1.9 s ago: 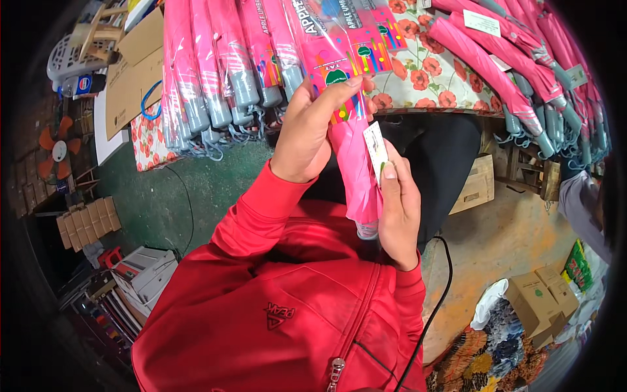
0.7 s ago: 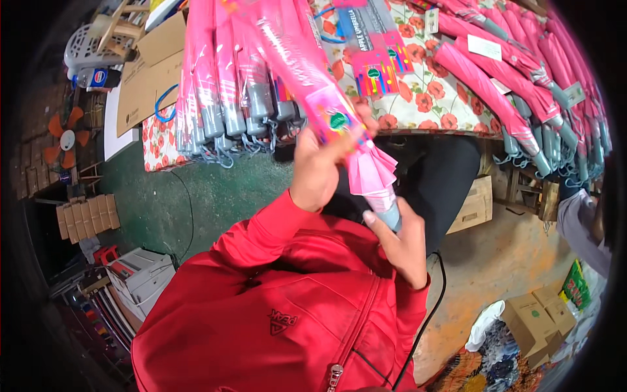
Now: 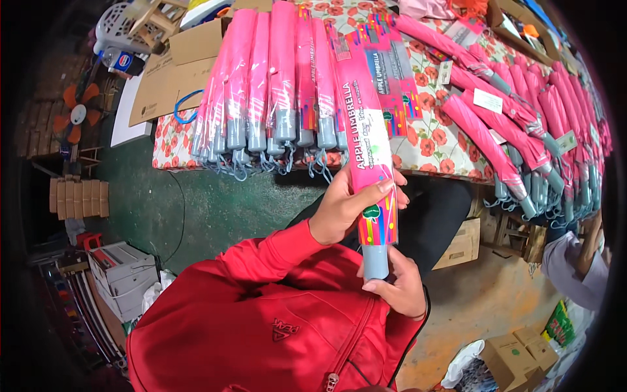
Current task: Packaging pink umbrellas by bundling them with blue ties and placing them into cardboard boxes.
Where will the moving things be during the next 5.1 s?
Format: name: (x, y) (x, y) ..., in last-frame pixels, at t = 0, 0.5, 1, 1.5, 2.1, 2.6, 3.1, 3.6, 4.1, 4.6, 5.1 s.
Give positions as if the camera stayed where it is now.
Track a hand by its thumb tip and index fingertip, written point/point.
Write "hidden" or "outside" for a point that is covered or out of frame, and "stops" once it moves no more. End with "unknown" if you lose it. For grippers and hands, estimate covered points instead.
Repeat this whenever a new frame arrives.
pink folded umbrella: (370, 162) (365, 144) (301, 73) (240, 77) (235, 79) hidden hidden hidden hidden hidden hidden
printed clear plastic umbrella sleeve: (368, 147) (363, 139) (300, 68) (239, 74) (234, 76) hidden hidden hidden hidden hidden hidden
left hand: (387, 186)/(391, 160) (382, 188)/(381, 164) (306, 121)/(275, 81) (267, 97)/(257, 75) (378, 111)/(367, 116) (374, 114)/(358, 114) (382, 121)/(378, 126) (374, 180)/(390, 164) (392, 143)/(406, 113) (380, 65)/(393, 57) (398, 88)/(401, 83)
right hand: (360, 277)/(366, 254) (358, 254)/(373, 230) (340, 229)/(354, 200) (341, 229)/(351, 209) (346, 230)/(355, 214) (363, 223)/(371, 209) (364, 231)/(372, 215) (390, 199)/(400, 185) (425, 154)/(425, 148) (464, 103)/(464, 96) (437, 95)/(430, 92)

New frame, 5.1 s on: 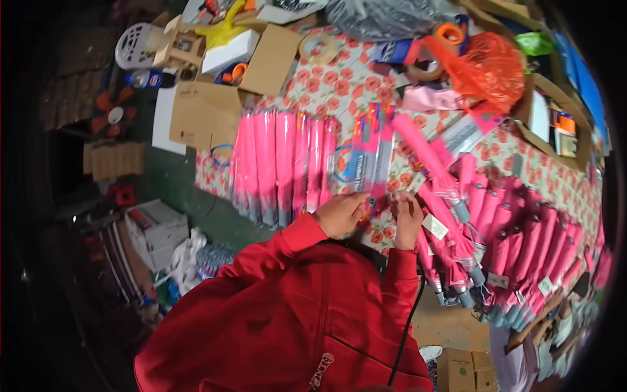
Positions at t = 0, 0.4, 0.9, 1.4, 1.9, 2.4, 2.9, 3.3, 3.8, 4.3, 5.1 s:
blue plastic tie string: (220, 154) (220, 154) (355, 165) (353, 166) (345, 180) (354, 166) (337, 171) (327, 177) (332, 194) (303, 182) (262, 181)
left hand: (355, 210)/(363, 200) (326, 214)/(332, 201) (327, 202)/(333, 191) (335, 201)/(340, 193) (331, 203)/(335, 193) (333, 201)/(335, 193) (332, 197)/(333, 193) (245, 175)/(245, 169) (219, 167)/(224, 169) (225, 179)/(231, 172) (244, 180)/(248, 179)
right hand: (400, 200)/(399, 192) (343, 172)/(341, 165) (342, 176)/(346, 175) (350, 181)/(353, 179) (348, 190)/(343, 183) (359, 183)/(357, 172) (362, 198)/(359, 190) (305, 184)/(301, 188) (293, 193)/(294, 195) (281, 185)/(284, 186) (247, 185)/(244, 178)

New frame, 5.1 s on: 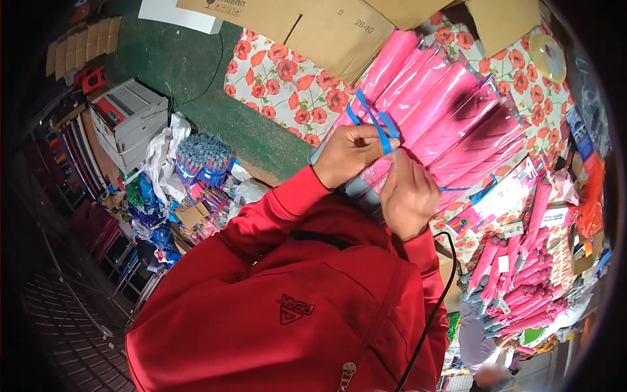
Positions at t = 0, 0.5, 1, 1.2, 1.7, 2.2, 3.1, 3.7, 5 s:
bundle of sleeved pink umbrellas: (431, 122) (431, 122) (431, 122) (431, 122) (438, 144) (464, 162) (431, 164) (427, 163) (436, 163)
blue plastic tie string: (382, 132) (400, 152) (409, 160) (413, 166) (431, 177) (480, 224) (449, 177) (451, 199) (440, 208)
left hand: (388, 148)/(393, 147) (388, 140)/(394, 137) (368, 126)/(373, 127) (360, 127)/(364, 127) (376, 141)/(381, 137) (478, 231)/(477, 231) (436, 216)/(433, 221) (460, 207)/(455, 219) (395, 200)/(415, 200)
right hand: (396, 164)/(397, 151) (448, 178)/(455, 167) (486, 161)/(478, 166) (486, 175)/(482, 170) (487, 190)/(484, 187) (489, 207)/(490, 191) (434, 167)/(434, 163) (404, 179)/(412, 173) (433, 211)/(433, 210)

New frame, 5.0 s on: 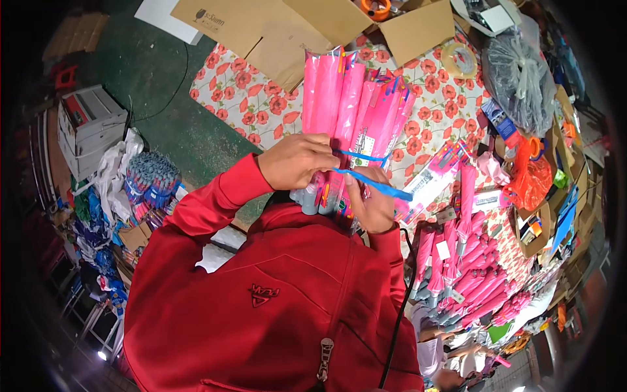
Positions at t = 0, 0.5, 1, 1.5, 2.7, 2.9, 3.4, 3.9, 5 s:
bundle of sleeved pink umbrellas: (351, 137) (350, 138) (355, 135) (368, 134) (373, 139) (378, 142) (379, 148) (370, 135) (375, 153)
blue plastic tie string: (358, 171) (358, 170) (355, 165) (364, 156) (368, 168) (371, 170) (375, 168) (357, 163) (363, 187)
left hand: (319, 168)/(335, 164) (318, 173)/(328, 171) (322, 166)/(331, 165) (341, 156)/(344, 159) (351, 168)/(354, 169) (351, 163)/(350, 172) (339, 134)/(340, 148) (377, 177)/(376, 189) (364, 165)/(348, 172)
right hand: (352, 174)/(352, 173) (380, 176)/(379, 187) (376, 175)/(374, 191) (369, 163)/(376, 159) (387, 189)/(377, 187) (398, 189)/(391, 185) (381, 174)/(377, 169) (407, 186)/(414, 172) (436, 200)/(429, 201)

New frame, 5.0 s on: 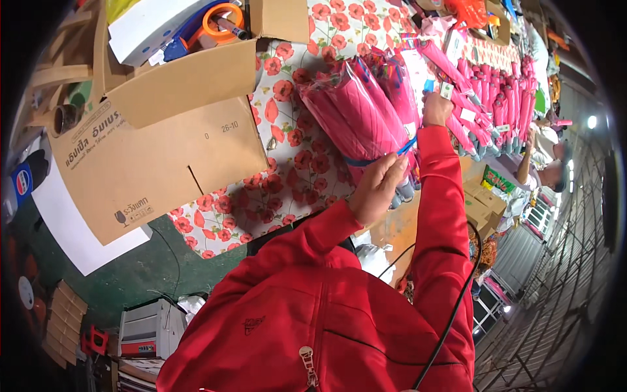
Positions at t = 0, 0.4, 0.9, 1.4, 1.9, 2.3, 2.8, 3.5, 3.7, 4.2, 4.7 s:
bundle of sleeved pink umbrellas: (374, 125) (374, 127) (361, 125) (392, 120) (430, 120) (396, 104) (404, 110) (414, 114) (402, 103) stops
blue plastic tie string: (392, 155) (395, 165) (386, 155) (423, 120) (415, 147) (386, 140) (403, 135) (412, 135) (402, 128) (411, 134) (415, 136)
left hand: (404, 163)/(399, 180) (391, 163)/(390, 177) (398, 167)/(395, 180) (499, 159)/(490, 168) (352, 175)/(352, 196) (346, 139)/(355, 163) (404, 117)/(405, 130) (409, 102)/(414, 99) (410, 144)/(414, 148) (414, 153)/(419, 161) (407, 148)/(411, 160)
right hand: (430, 93)/(425, 97) (429, 84)/(432, 89) (416, 72)/(414, 72) (413, 76)/(405, 72) (435, 91)/(426, 92) (447, 95)/(439, 96) (455, 99)/(447, 98) (446, 93)/(439, 91) (437, 83)/(427, 85) (444, 75)/(438, 82) (453, 67)/(452, 75)

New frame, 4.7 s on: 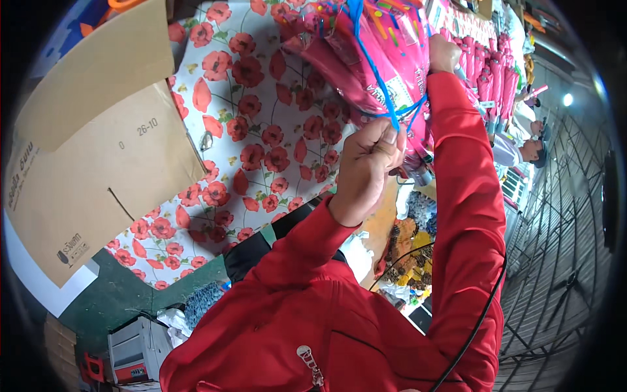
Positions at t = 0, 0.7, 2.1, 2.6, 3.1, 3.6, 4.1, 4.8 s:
bundle of sleeved pink umbrellas: (377, 71) (362, 71) (369, 92) (376, 92) (381, 87) (419, 84) (416, 81) (393, 78)
blue plastic tie string: (397, 115) (367, 111) (374, 106) (382, 111) (383, 109) (420, 87) (423, 67) (404, 80)
left hand: (398, 132)/(405, 149) (366, 115)/(373, 131) (314, 107)/(327, 118) (320, 106)/(332, 122) (311, 108)/(324, 120) (463, 74)/(465, 83) (446, 23)/(439, 42) (410, 91)/(399, 92)
right hand: (435, 35)/(433, 45) (411, 32)/(411, 40) (401, 80)/(402, 85) (414, 91)/(405, 85) (421, 106)/(410, 108) (395, 92)/(386, 87) (402, 98)/(396, 90) (403, 102)/(404, 92)

